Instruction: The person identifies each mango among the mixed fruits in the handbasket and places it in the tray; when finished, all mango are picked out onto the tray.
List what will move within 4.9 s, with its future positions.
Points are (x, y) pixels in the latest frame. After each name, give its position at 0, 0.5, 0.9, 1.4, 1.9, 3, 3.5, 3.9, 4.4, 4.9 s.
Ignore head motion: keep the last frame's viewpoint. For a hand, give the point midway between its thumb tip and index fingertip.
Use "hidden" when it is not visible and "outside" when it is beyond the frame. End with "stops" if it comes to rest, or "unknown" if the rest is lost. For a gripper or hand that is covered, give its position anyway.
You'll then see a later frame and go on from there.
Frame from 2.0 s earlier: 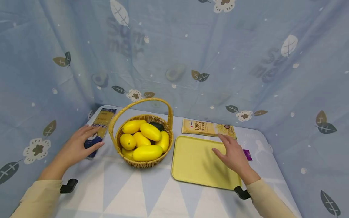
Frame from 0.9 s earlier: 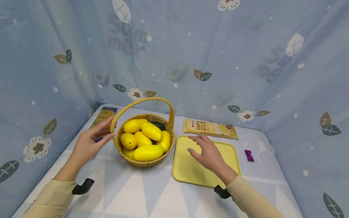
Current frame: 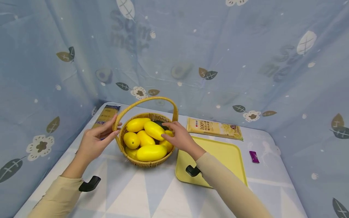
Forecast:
yellow mango: (154, 130) (154, 130) (154, 130) (155, 130) (163, 133) (192, 142) stops
right hand: (160, 131) (152, 129) (151, 129) (153, 130) (161, 133) (190, 142) (188, 142) (188, 142) (188, 141) (176, 143)

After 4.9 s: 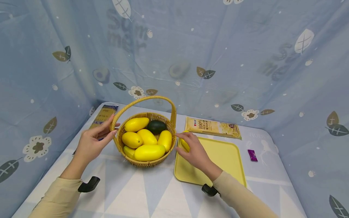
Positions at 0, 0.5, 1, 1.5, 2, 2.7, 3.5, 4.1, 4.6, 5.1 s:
yellow mango: (149, 153) (149, 153) (149, 152) (150, 151) (151, 152) (160, 150) (198, 143) (210, 141) (208, 142) (208, 142)
right hand: (174, 142) (156, 148) (148, 152) (148, 152) (149, 152) (160, 152) (198, 144) (210, 140) (208, 143) (207, 143)

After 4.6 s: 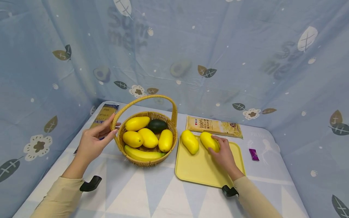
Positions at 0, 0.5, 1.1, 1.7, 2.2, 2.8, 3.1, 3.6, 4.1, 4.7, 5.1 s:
right hand: (209, 143) (209, 143) (208, 143) (203, 141) (183, 140) (153, 138) (135, 139) (127, 139) (128, 141) (129, 143) (135, 142)

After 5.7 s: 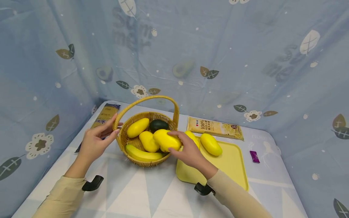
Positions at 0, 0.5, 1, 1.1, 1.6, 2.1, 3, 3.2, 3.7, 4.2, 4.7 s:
yellow mango: (167, 140) (200, 143) (230, 143) (233, 145) (233, 149) stops
right hand: (166, 141) (200, 145) (230, 143) (232, 143) (235, 150) (236, 149) (233, 146) (227, 144) (203, 144) (174, 143) (152, 138)

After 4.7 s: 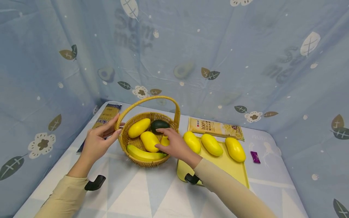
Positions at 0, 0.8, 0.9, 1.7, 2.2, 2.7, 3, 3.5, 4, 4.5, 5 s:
yellow mango: (150, 141) (148, 141) (148, 141) (146, 144) (149, 143) (165, 144) (182, 147) (192, 163) (191, 166) stops
right hand: (154, 138) (144, 140) (144, 141) (142, 145) (146, 143) (163, 144) (179, 147) (189, 162) (188, 165) (189, 164) (191, 160)

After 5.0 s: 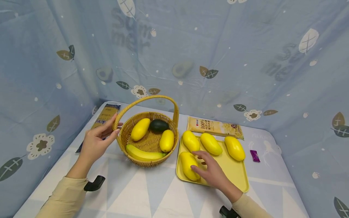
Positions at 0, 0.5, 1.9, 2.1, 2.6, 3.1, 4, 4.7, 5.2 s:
yellow mango: (167, 140) (167, 140) (155, 142) (155, 142) (152, 143) (152, 145) (160, 139) (205, 155) (211, 165)
right hand: (190, 160) (180, 145) (155, 140) (155, 140) (151, 144) (150, 145) (160, 137) (200, 152) (207, 162)

